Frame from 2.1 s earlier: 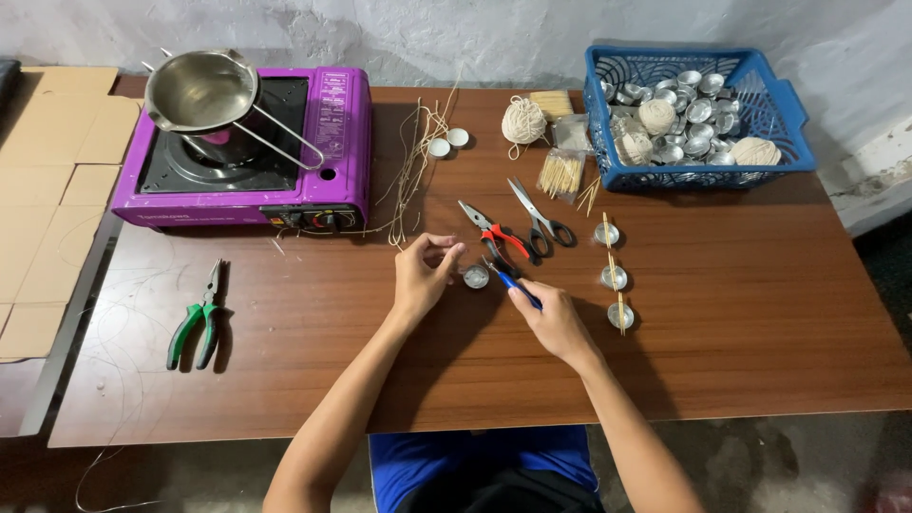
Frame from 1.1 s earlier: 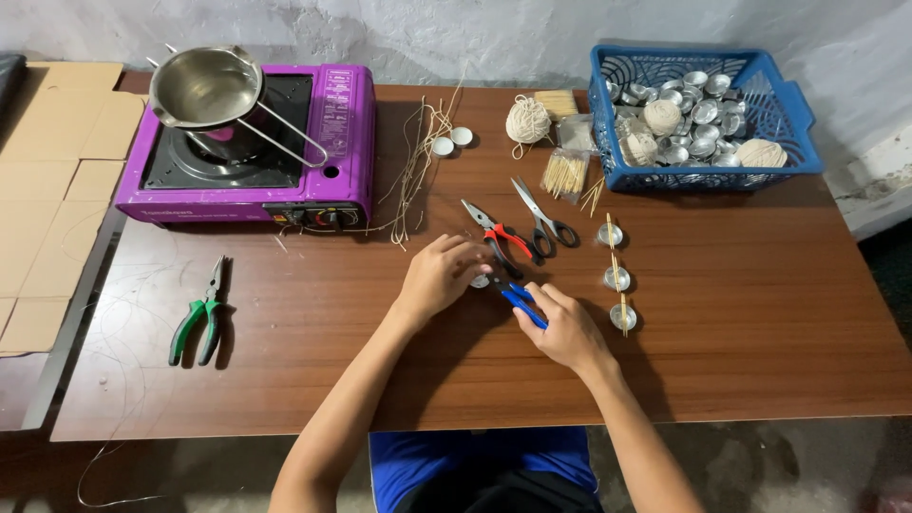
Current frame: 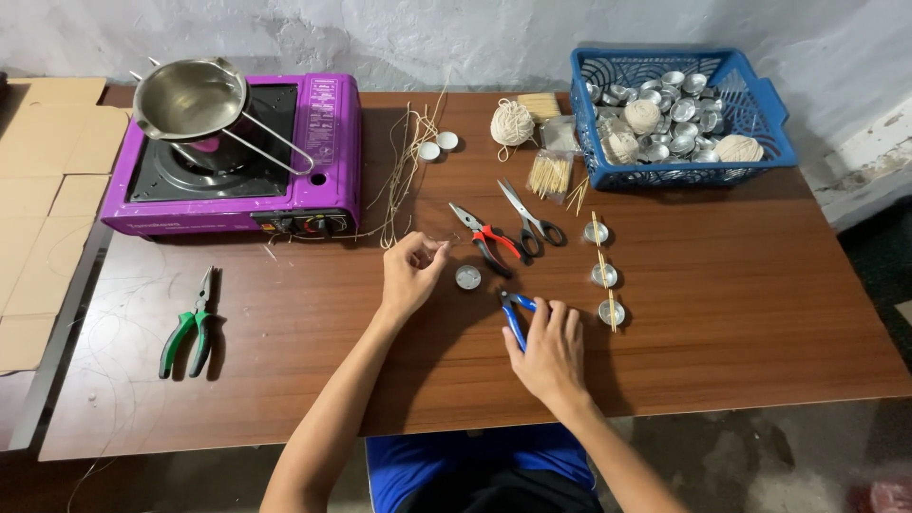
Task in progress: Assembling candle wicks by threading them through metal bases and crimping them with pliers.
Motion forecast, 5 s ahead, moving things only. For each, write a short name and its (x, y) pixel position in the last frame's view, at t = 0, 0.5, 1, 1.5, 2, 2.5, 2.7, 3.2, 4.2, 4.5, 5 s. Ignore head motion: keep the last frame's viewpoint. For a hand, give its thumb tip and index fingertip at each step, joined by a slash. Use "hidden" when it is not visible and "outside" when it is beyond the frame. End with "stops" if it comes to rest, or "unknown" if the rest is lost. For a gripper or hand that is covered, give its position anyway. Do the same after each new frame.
wooden toothpick: hidden hidden hidden hidden (500, 218) (464, 238) stops
left hand: (448, 248)/(440, 253) (450, 249)/(440, 258) (446, 249)/(438, 256) (445, 248)/(437, 255) (449, 243)/(448, 238) (461, 252)/(458, 244) (469, 254)/(465, 242) (467, 254)/(463, 243) stops
right hand: (508, 331)/(538, 303) (537, 222)/(530, 216) (544, 194)/(540, 196) (539, 188)/(540, 195) (512, 203)/(508, 202) (467, 237)/(472, 223) (467, 236)/(475, 222) (468, 243)/(473, 230) (543, 194)/(538, 195) (578, 191)/(575, 197) (541, 196)/(538, 189)

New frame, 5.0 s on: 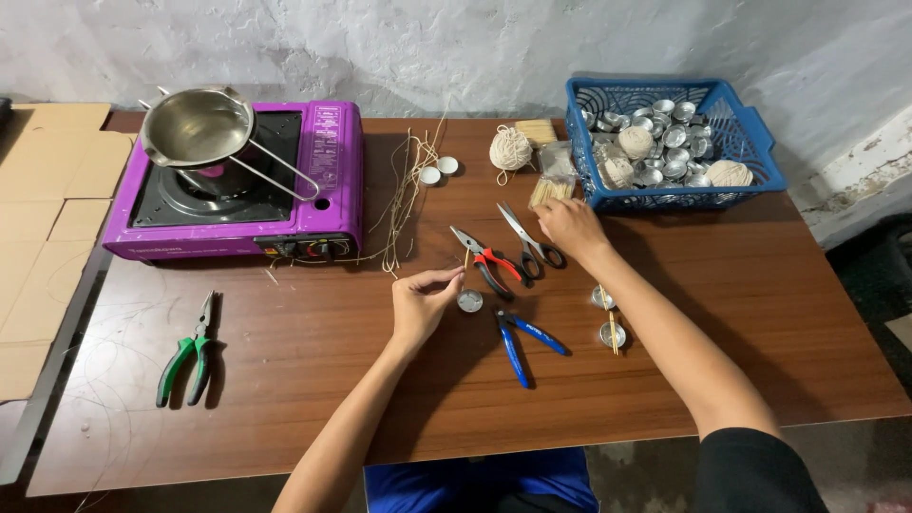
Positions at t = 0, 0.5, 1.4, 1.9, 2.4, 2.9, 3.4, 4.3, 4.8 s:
left hand: (466, 280)/(462, 270) (464, 279)/(460, 269) (472, 283)/(470, 273) (476, 288)/(472, 278) (478, 291)/(474, 280) (480, 293)/(475, 284) (480, 291)/(476, 282) (458, 273)/(456, 269) (466, 279)/(452, 256)
right hand: (541, 221)/(538, 214) (543, 214)/(547, 218) (484, 260)/(485, 255) (474, 265)/(475, 258) (477, 270)/(479, 258) (474, 271)/(480, 258) (469, 272)/(470, 266) (470, 280)/(468, 273) (468, 282)/(468, 275)

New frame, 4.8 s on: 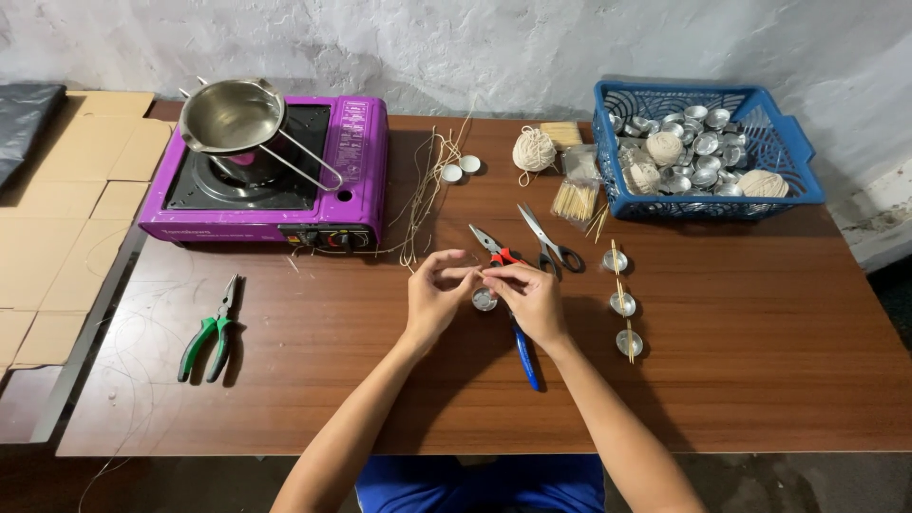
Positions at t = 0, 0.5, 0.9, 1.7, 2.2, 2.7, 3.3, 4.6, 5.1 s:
left hand: (480, 275)/(468, 251) (481, 282)/(456, 262) (479, 286)/(460, 273) (481, 284)/(459, 263) (479, 290)/(468, 275) (479, 290)/(469, 277) (481, 290)/(473, 279) (486, 280)/(486, 275) (480, 281)/(478, 281)

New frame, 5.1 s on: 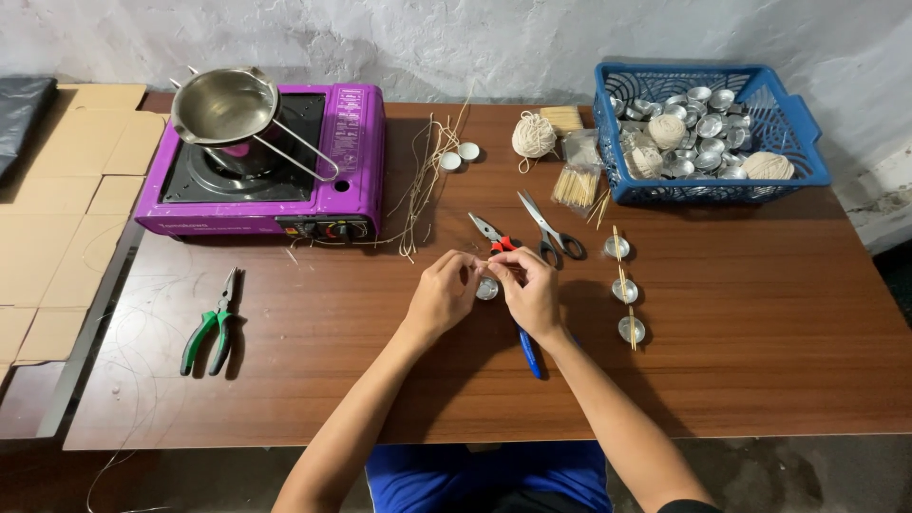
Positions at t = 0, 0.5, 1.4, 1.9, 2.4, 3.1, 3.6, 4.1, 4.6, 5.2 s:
wooden toothpick: (483, 262) (483, 260) (483, 263) (478, 262) (480, 261) (480, 260) (480, 260) (482, 259) (482, 263) (473, 283)
wooden toothpick: (484, 262) (485, 260) (484, 263) (480, 262) (481, 261) (482, 260) (482, 260) (483, 259) (483, 263) (475, 283)
left hand: (481, 269)/(479, 269) (485, 271)/(478, 269) (483, 263)/(476, 270) (476, 261)/(474, 266) (482, 263)/(483, 265) (480, 267)/(477, 265) (479, 267)/(477, 264) (481, 270)/(478, 267) (474, 270)/(476, 265) (470, 284)/(468, 282)
right hand: (490, 262)/(489, 262) (491, 259)/(492, 260) (490, 262)/(489, 261) (482, 267)/(479, 261) (487, 265)/(479, 260) (483, 264)/(478, 259) (487, 267)/(481, 259) (491, 263)/(482, 256) (497, 270)/(485, 262) (481, 285)/(475, 283)

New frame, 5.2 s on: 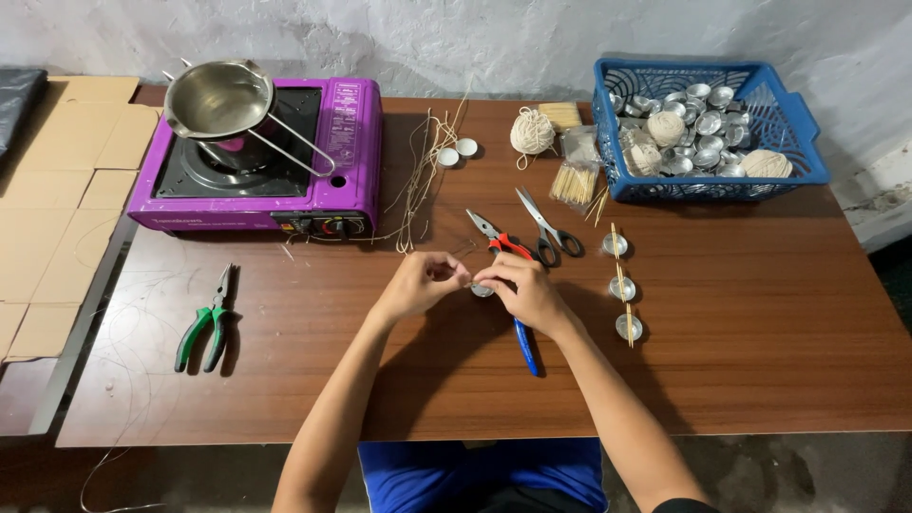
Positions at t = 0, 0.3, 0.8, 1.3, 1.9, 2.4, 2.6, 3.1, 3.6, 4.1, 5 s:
wooden toothpick: (472, 279) (470, 280) (482, 263) (480, 257) (480, 259) (478, 265) (479, 265) (477, 263) stops
wooden toothpick: (473, 279) (472, 280) (483, 263) (482, 257) (481, 259) (480, 265) (480, 265) (478, 263) stops
left hand: (468, 280)/(467, 278) (465, 276)/(471, 278) (475, 264)/(477, 258) (476, 262)/(476, 257) (476, 262)/(473, 257) (473, 261)/(475, 260) (475, 263)/(474, 262) (470, 258)/(467, 259) (469, 257)/(469, 261) (466, 256)/(464, 259) (476, 261)/(474, 259)
right hand: (479, 280)/(474, 279) (479, 286)/(474, 281) (485, 267)/(482, 260) (483, 262)/(482, 256) (484, 264)/(483, 258) (482, 268)/(482, 269) (482, 269)/(483, 269) (485, 265)/(483, 266) (482, 263)/(479, 265) (481, 267)/(479, 267) (480, 264)/(476, 255)

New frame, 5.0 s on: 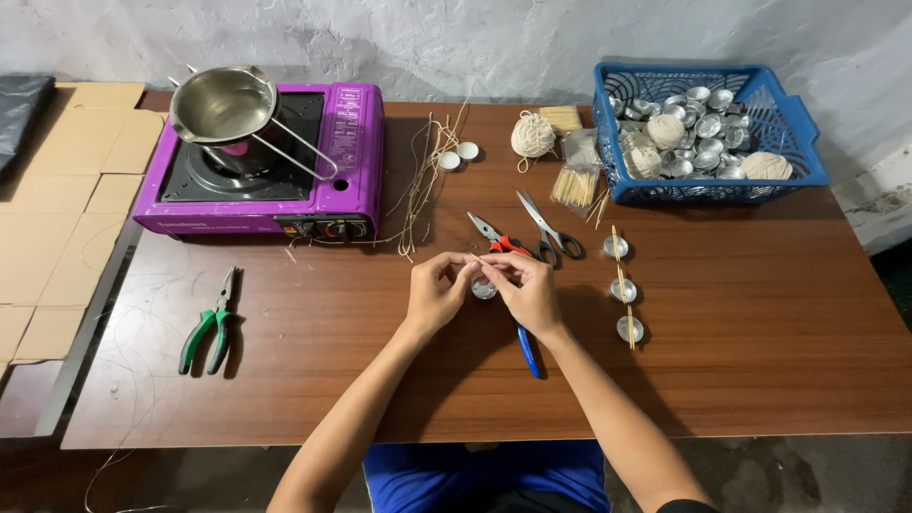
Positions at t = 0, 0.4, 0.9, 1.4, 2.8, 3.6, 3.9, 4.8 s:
red and black needle-nose pliers: (499, 242) (499, 242) (499, 242) (499, 242) (496, 241) (504, 264) (497, 266) (488, 265)
wooden toothpick: (479, 261) (480, 261) (481, 259) (477, 268) (460, 247) (452, 238) stops
wooden toothpick: (480, 261) (481, 261) (482, 259) (478, 268) (462, 247) stops
left hand: (477, 264)/(476, 262) (478, 266)/(478, 264) (479, 267)/(479, 265) (483, 273)/(479, 265) (461, 252)/(459, 235) (450, 243)/(435, 227) (460, 247)/(442, 230) (470, 249)/(460, 236)
right hand: (481, 267)/(478, 258) (479, 265)/(480, 255) (483, 266)/(481, 258) (477, 276)/(475, 267) (501, 266)/(516, 256) (524, 281)/(528, 282) (511, 285)/(518, 285) (494, 283)/(502, 291)

